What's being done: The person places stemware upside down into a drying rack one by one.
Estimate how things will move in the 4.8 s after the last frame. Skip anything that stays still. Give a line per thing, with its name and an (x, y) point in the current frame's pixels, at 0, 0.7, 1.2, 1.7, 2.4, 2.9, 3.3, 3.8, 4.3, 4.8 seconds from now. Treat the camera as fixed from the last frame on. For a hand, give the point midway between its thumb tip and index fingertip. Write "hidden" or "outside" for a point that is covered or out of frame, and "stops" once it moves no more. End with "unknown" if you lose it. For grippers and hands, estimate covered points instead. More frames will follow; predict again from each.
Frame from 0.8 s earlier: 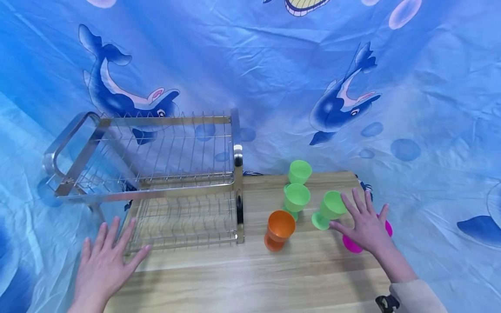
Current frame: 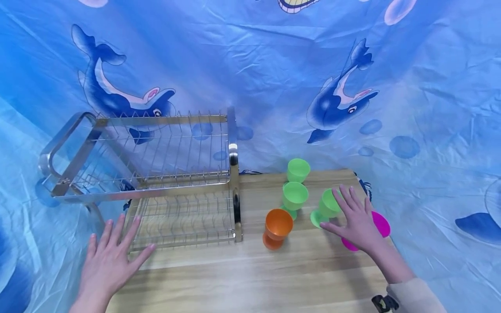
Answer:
orange plastic goblet: (277, 228) (277, 228) (277, 228) (276, 227) (279, 222) (272, 220) (264, 222) (260, 223) (249, 233) (243, 244)
left hand: (137, 233) (141, 234) (144, 238) (154, 241) (179, 248) (224, 245) (238, 237) (237, 237) (227, 247) (218, 255)
right hand: (325, 209) (291, 221) (278, 227) (272, 223) (280, 215) (278, 211) (270, 213) (265, 213) (264, 224) (254, 241)

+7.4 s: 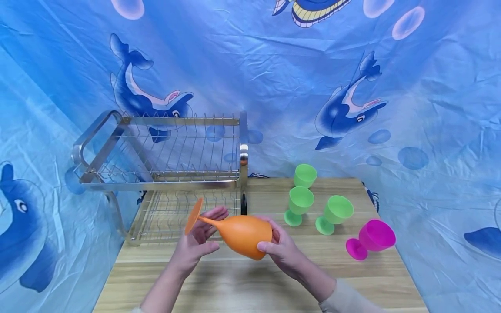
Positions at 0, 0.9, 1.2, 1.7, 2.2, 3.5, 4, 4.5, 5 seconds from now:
orange plastic goblet: (236, 233) (227, 236) (222, 236) (216, 234) (209, 234) (137, 166) (123, 123) (128, 119) (129, 119)
left hand: (216, 225) (231, 228) (227, 230) (219, 226) (212, 222) (151, 153) (134, 113) stops
right hand: (249, 234) (239, 236) (234, 236) (226, 237) (223, 236) (255, 175) (240, 151) stops

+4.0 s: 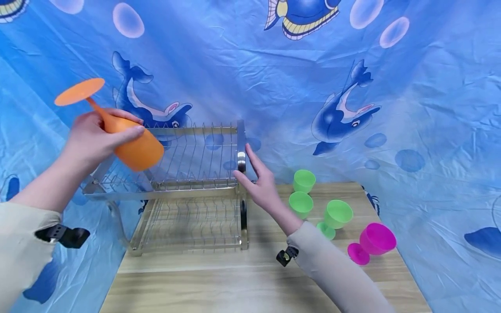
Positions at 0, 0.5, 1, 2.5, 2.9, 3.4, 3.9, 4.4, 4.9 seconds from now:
left hand: (134, 125) (132, 120) (132, 123) (116, 129) (112, 142) (117, 167) (134, 213) (164, 234) (185, 238)
right hand: (236, 158) (235, 154) (236, 154) (235, 154) (235, 154) (236, 156) (268, 170) (297, 194) (300, 202)

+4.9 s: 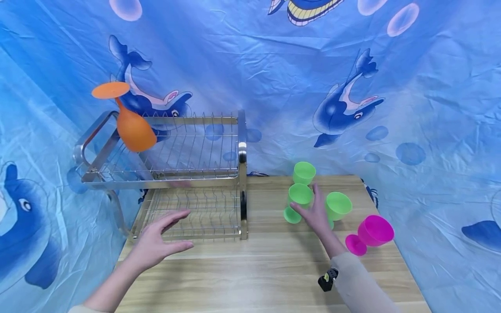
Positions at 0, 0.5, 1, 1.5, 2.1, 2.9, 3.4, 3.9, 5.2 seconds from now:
green plastic goblet: (298, 202) (297, 200) (296, 200) (296, 200) (279, 212) (263, 213) (257, 213) (248, 224) (251, 232)
left hand: (185, 229) (191, 231) (194, 232) (207, 233) (242, 233) (245, 229) (240, 231) (227, 239) (217, 230)
right hand: (300, 194) (297, 195) (297, 196) (304, 195) (288, 202) (273, 206) (271, 206) (267, 215) (264, 227)

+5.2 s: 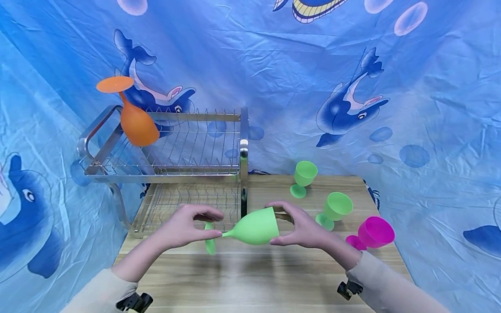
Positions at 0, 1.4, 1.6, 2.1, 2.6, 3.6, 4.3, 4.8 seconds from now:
green plastic goblet: (250, 229) (230, 223) (227, 223) (224, 223) (218, 225) (184, 211) (148, 126) (159, 111)
left hand: (217, 227) (216, 213) (221, 213) (225, 216) (223, 218) (186, 196) (157, 112) (164, 99)
right hand: (264, 225) (243, 229) (240, 230) (237, 228) (230, 229) (211, 222) (256, 153) (245, 136)

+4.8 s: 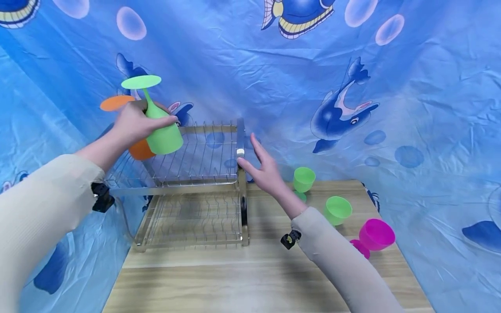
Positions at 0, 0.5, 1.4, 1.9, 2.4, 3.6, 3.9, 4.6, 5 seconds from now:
green plastic goblet: (159, 124) (171, 125) (175, 132) stops
left hand: (163, 114) (174, 117) (181, 125) (176, 128) (171, 130) (151, 175) (169, 202) (189, 225) (191, 227)
right hand: (240, 145) (233, 144) (232, 145) (232, 144) (231, 144) (296, 175) (330, 192) (383, 221) (384, 230)

